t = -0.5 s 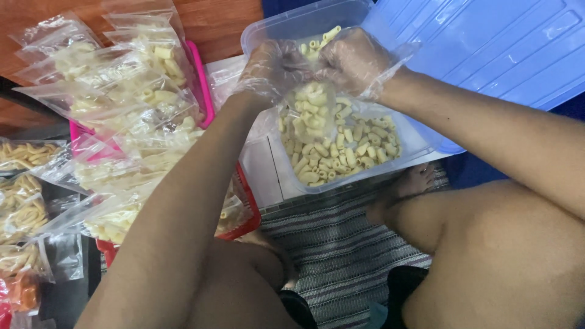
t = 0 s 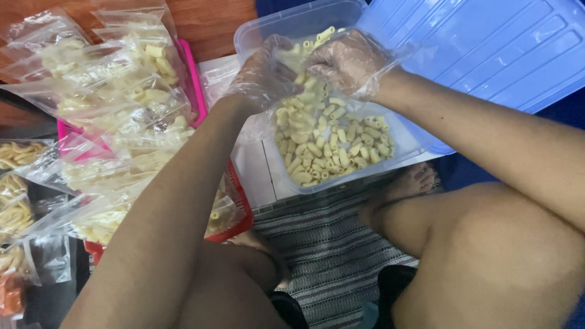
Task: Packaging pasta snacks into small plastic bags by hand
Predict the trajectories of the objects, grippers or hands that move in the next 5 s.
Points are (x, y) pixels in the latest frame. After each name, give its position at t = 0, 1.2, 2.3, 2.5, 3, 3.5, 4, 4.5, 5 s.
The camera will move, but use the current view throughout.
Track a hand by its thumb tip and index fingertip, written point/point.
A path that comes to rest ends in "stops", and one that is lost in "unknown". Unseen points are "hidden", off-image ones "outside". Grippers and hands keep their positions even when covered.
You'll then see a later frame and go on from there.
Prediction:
small clear plastic bag of pasta snacks: (299, 105) (301, 126) (314, 110) (312, 110) (314, 113) (309, 112) (308, 123) (311, 112) (314, 108)
left hand: (301, 77)/(291, 53) (333, 116)/(310, 63) (340, 103)/(317, 71) (342, 95)/(313, 62) (330, 87)/(315, 59) (310, 97)/(321, 65) (310, 106)/(302, 99) (308, 88)/(295, 93) (302, 83)/(308, 64)
right hand: (314, 65)/(309, 70) (325, 134)/(333, 131) (341, 67)/(332, 59) (336, 56)/(326, 48) (328, 82)/(325, 76) (326, 91)/(324, 75) (319, 93)/(318, 90) (333, 80)/(322, 78) (335, 86)/(334, 70)

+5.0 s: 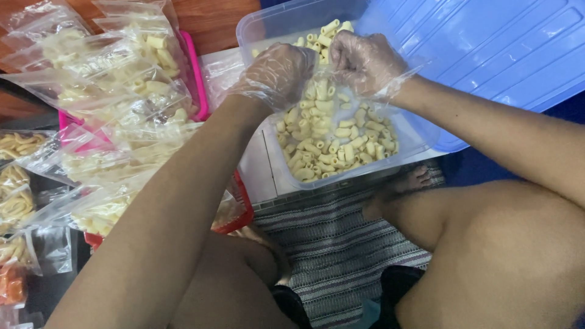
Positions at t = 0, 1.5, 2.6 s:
left hand: (304, 76)/(310, 56) (291, 72)/(304, 77) (237, 80)/(246, 66)
right hand: (338, 80)/(337, 63) (331, 74)/(325, 78) (311, 76)/(313, 78)

